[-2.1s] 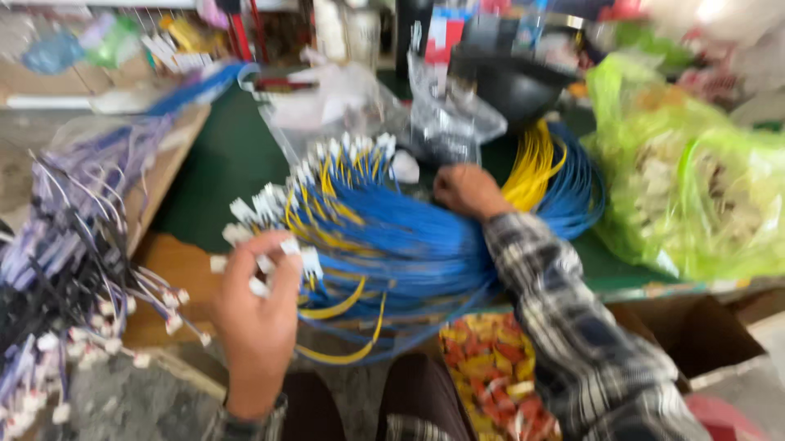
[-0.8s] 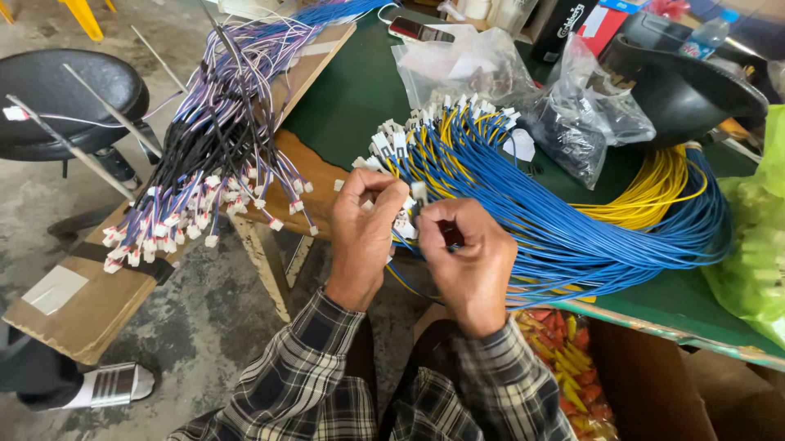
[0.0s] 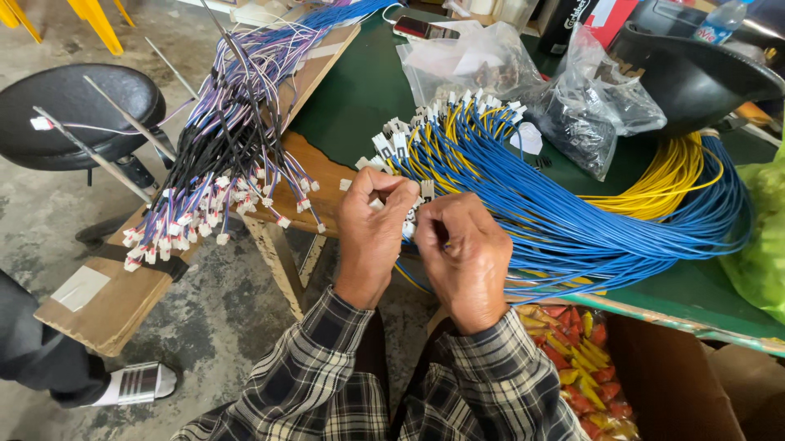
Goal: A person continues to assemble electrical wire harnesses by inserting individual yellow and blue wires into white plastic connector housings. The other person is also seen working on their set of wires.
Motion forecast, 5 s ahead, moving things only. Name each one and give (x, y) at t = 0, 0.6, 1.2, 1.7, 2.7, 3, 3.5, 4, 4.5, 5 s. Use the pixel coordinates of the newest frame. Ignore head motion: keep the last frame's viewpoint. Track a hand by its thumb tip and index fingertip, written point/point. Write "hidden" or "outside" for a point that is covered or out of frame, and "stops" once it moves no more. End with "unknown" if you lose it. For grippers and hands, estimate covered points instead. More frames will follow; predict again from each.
blue and yellow wire bundle with white connectors: (540, 214) (542, 216) (549, 210) (525, 215) (538, 221) (531, 223) (525, 224) (520, 220) (521, 222) (526, 218)
left hand: (412, 182)/(404, 184) (408, 187)/(404, 195) (440, 237)/(428, 216) (400, 229)/(404, 210) (397, 225)/(390, 206) (386, 236)/(379, 220) (393, 210)/(387, 210) (386, 204)/(381, 212) (386, 207)/(383, 211) (381, 202)/(383, 210)
right hand: (429, 212)/(424, 221) (413, 217)/(430, 211) (550, 164)/(540, 155) (555, 168)/(550, 170) (424, 242)/(411, 227) (397, 229)/(394, 225) (401, 245)/(400, 244) (410, 228)/(406, 233) (403, 233)/(396, 244) (388, 240)/(399, 227)

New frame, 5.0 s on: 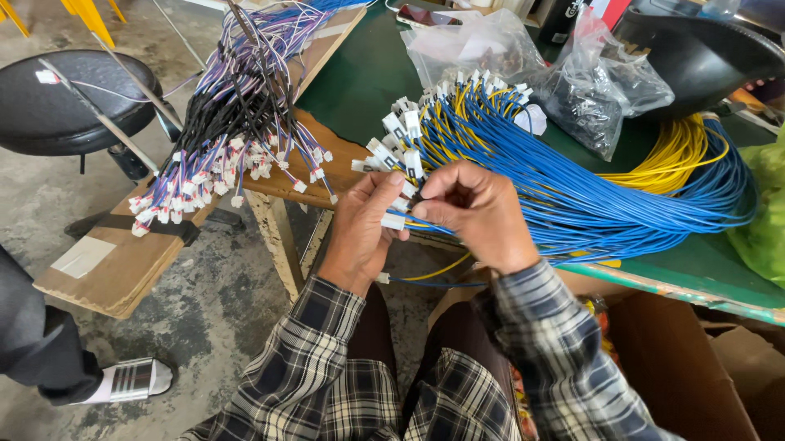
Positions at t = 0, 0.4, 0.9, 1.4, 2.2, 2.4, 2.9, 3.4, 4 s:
blue and yellow wire bundle with white connectors: (549, 186) (551, 187) (550, 187) (553, 187) (552, 186) (550, 182) (622, 203) (547, 170) (533, 180)
left hand: (399, 175)/(400, 185) (399, 177)/(400, 188) (394, 177)/(395, 189) (390, 184)/(392, 193) (397, 190)/(399, 195) (409, 189)/(409, 190) (400, 223)/(381, 213) (414, 200)/(406, 184) (416, 163)/(416, 148)
right hand: (409, 210)/(421, 196) (406, 215)/(421, 193) (420, 201)/(426, 195) (412, 208)/(422, 197) (419, 208)/(426, 200) (418, 210)/(433, 195) (507, 157)/(509, 156) (547, 149)/(535, 145) (547, 137)/(548, 130)

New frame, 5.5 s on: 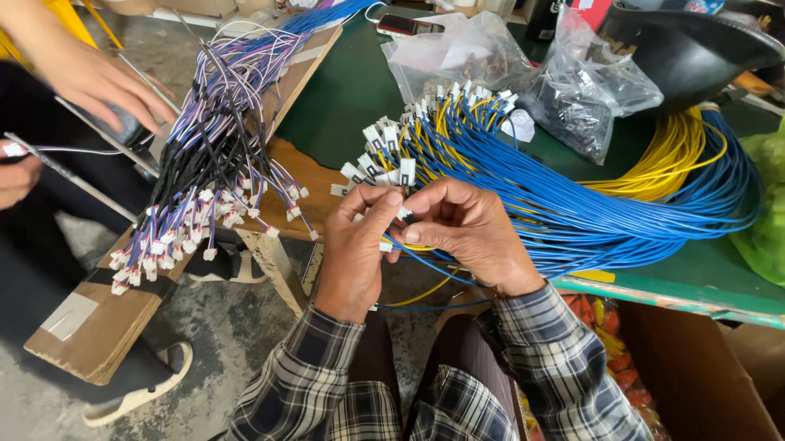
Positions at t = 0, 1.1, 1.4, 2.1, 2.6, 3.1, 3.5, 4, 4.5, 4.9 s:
blue and yellow wire bundle with white connectors: (540, 202) (540, 203) (541, 204) (539, 205) (539, 206) (537, 202) (544, 200) (516, 207) (531, 209) (551, 210)
left hand: (398, 193)/(397, 190) (390, 198)/(389, 203) (390, 196)/(388, 203) (396, 197)/(393, 202) (393, 198)/(394, 200) (397, 204)/(401, 208) (379, 252)/(348, 216) (365, 290)/(350, 275) (397, 227)/(385, 219) (390, 208)/(382, 211)
right hand: (391, 237)/(401, 205) (415, 217)/(420, 228) (430, 218)/(431, 223) (418, 219)/(420, 225) (412, 223)/(411, 224) (400, 228)/(417, 215) (446, 199)/(443, 190) (535, 161)/(528, 156) (550, 134)/(546, 133) (428, 229)/(421, 220)

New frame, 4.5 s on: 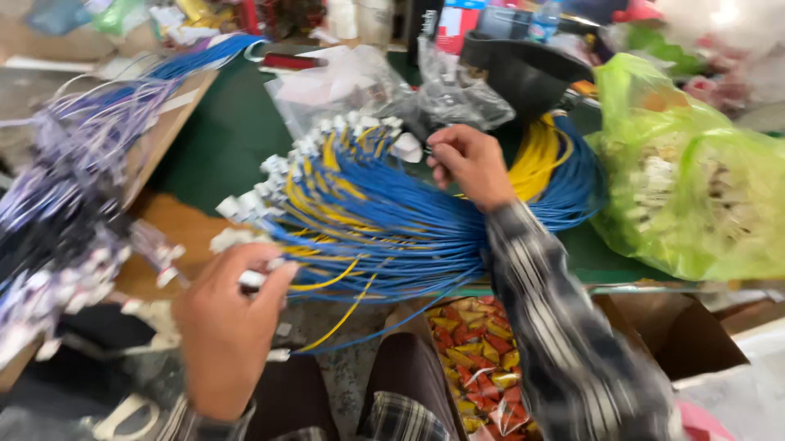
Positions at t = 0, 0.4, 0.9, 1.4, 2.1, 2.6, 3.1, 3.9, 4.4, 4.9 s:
small black connector clip: hidden hidden hidden hidden hidden hidden hidden (305, 297) (295, 305) (286, 309)
left hand: (290, 265)/(274, 260) (281, 247)/(275, 250) (275, 241)/(271, 251) (279, 243)/(277, 260) (277, 348)/(272, 334) unknown
right hand: (433, 151)/(429, 151) (322, 262)/(313, 254) (311, 261)/(305, 253) (286, 273)/(293, 261) (458, 173)/(450, 171) (430, 193)/(434, 182) (449, 147)/(457, 148) (316, 298)/(308, 295) (307, 300)/(301, 297) (293, 309)/(291, 302)

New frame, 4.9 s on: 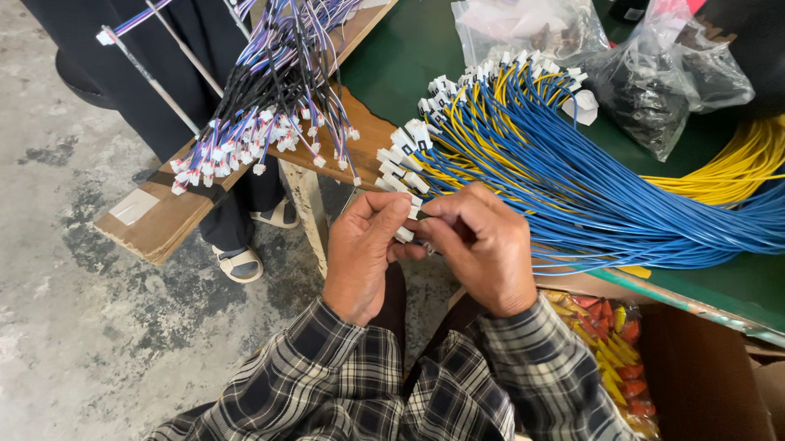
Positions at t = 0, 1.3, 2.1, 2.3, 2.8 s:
blue and yellow wire bundle with white connectors: (586, 191) (558, 188) (597, 189) stops
left hand: (404, 200)/(406, 202) (399, 270)/(398, 251) (428, 184)/(426, 189) (429, 181)/(426, 187) (434, 180)/(429, 190)
right hand: (426, 217)/(427, 210) (586, 146)/(589, 144) (463, 220)/(451, 201) (462, 219)/(458, 197) (461, 217)/(453, 202)

